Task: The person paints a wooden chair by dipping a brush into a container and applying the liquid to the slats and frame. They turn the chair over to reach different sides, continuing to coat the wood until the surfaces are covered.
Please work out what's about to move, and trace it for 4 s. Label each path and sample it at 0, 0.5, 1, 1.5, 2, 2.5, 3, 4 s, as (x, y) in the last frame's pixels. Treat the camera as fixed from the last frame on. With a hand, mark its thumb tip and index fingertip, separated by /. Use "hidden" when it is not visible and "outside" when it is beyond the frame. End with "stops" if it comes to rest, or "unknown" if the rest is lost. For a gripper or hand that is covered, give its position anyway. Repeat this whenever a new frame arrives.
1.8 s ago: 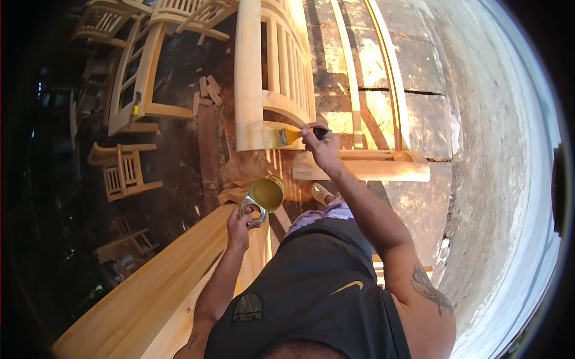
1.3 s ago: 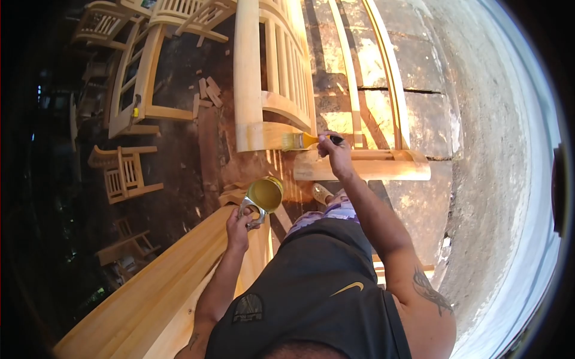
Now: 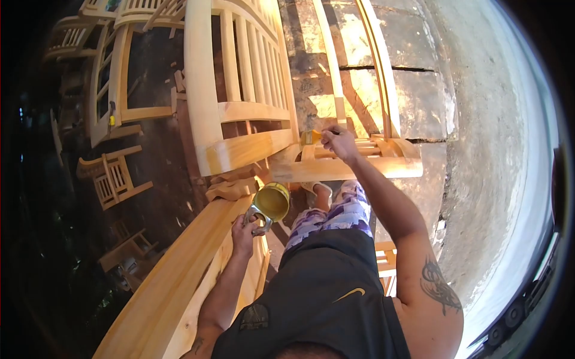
yellow-handled paintbrush: (315, 136) (297, 130) (304, 130) (301, 128) (297, 126) (291, 127) (295, 116) (254, 215)
yellow varnish can with metal handle: (271, 203) (282, 198) (285, 197) (282, 190) (281, 194) (279, 193) (281, 184) (263, 202)
left hand: (254, 226)/(254, 219) (271, 222)/(267, 216) (273, 222)/(270, 217) (270, 215)/(266, 211) (267, 220)/(265, 212) (266, 218)/(265, 213) (271, 205)/(270, 202) (251, 218)/(251, 208)
right hand: (324, 131)/(323, 134) (299, 128)/(302, 129) (310, 127)/(312, 129) (306, 127)/(309, 127) (301, 126)/(303, 126) (294, 127)/(296, 127) (307, 103)/(309, 104) (259, 217)/(245, 214)

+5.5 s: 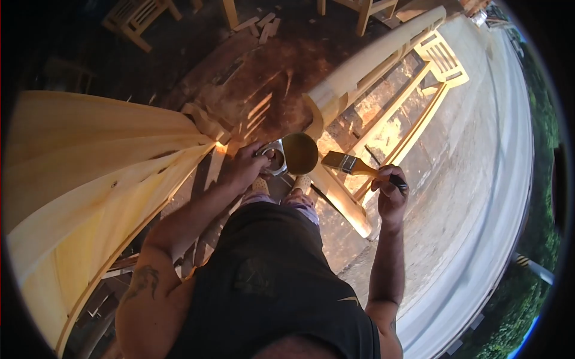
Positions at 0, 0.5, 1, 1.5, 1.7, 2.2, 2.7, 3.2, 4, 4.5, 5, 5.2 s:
yellow-handled paintbrush: (359, 167) (348, 160) (323, 146) (337, 150) (316, 147) (333, 149) (337, 148) (332, 147) (335, 140) (322, 143) (330, 134) (345, 135)
yellow varnish can with metal handle: (296, 153) (291, 165) (281, 167) (281, 167) (282, 167) (281, 167) (288, 166) (293, 166) stops
left hand: (268, 161)/(272, 151) (267, 171)/(270, 164) (260, 175)/(262, 167) (261, 176)/(263, 168) (262, 176)/(265, 167) (261, 175)/(263, 166) (269, 174)/(271, 166) (275, 173)/(278, 165) (280, 169)/(280, 162) stops
right hand: (385, 183)/(384, 173) (362, 166)/(355, 167) (330, 147)/(327, 149) (344, 154)/(340, 155) (320, 150)/(320, 149) (338, 152)/(334, 153) (345, 155)/(340, 157) (341, 153)/(336, 153) (347, 148)/(342, 148) (326, 146)/(325, 148) (335, 139)/(334, 141) (353, 143)/(350, 144)

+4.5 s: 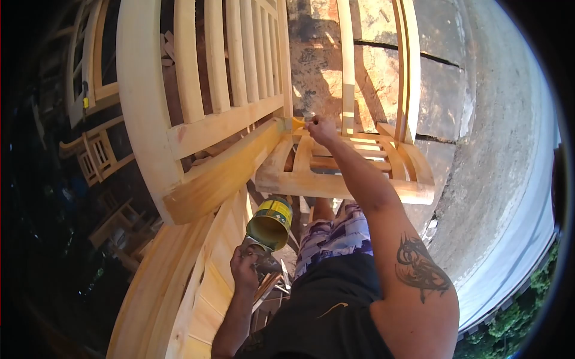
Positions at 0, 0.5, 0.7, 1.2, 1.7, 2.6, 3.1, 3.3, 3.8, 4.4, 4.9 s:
yellow-handled paintbrush: (298, 123) (282, 129) (277, 153) (296, 131) (281, 146) (279, 151) (281, 156) (289, 138) (280, 155) (286, 152) (279, 150)
right hand: (307, 123)/(310, 123) (292, 131)/(297, 129) (299, 152)/(301, 151) (308, 128)/(311, 129) (304, 142)/(304, 141) (291, 152)/(295, 153) (301, 153)/(300, 153) (304, 137)/(305, 139) (287, 158)/(291, 157) (302, 151)/(303, 151) (286, 149)/(293, 149)

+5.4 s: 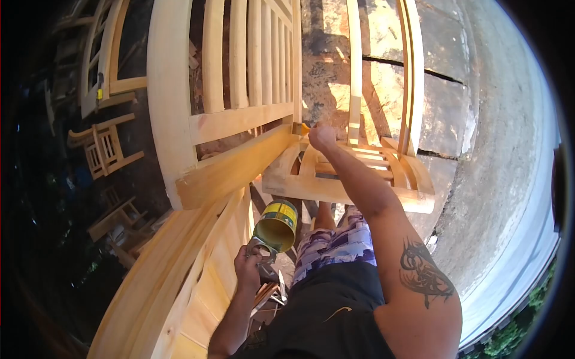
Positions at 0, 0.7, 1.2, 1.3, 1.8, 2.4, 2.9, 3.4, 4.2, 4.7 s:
yellow-handled paintbrush: (303, 129) (299, 130) (315, 116) (314, 131) (238, 328) (220, 325) (222, 333) (209, 337) (212, 324) (270, 246)
yellow varnish can with metal handle: (276, 227) (273, 227) (273, 227) (271, 228) (253, 260) (226, 292) (212, 297) (200, 292) (187, 282) (199, 265)
left hand: (258, 256)/(257, 249) (257, 256)/(255, 249) (257, 256)/(256, 250) (256, 254)/(255, 248) (241, 277)/(239, 266) (217, 299)/(215, 289) (203, 300)/(202, 290) (194, 296)/(193, 287) (183, 290)/(180, 277) (196, 281)/(194, 273)
right hand: (311, 129)/(314, 129) (309, 132)/(313, 131) (325, 129)/(326, 123) (328, 146)/(330, 137) (259, 341)/(256, 335) (223, 336)/(227, 325) (228, 355)/(231, 343) outside/(216, 355) (241, 353)/(224, 350) (298, 257)/(291, 244)

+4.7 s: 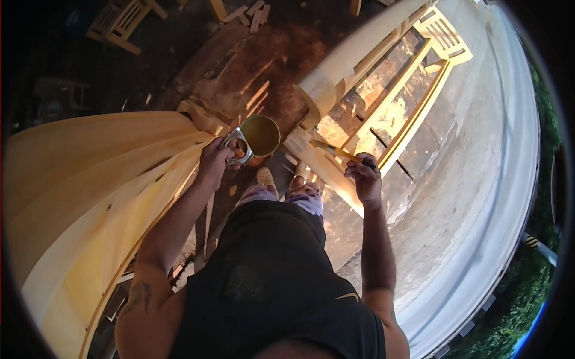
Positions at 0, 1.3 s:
yellow-handled paintbrush: (340, 153) (307, 156)
yellow varnish can with metal handle: (257, 137) (248, 152)
left hand: (231, 151)/(233, 144) (230, 170)/(231, 163)
right hand: (361, 163)/(359, 155) (312, 165)/(313, 160)

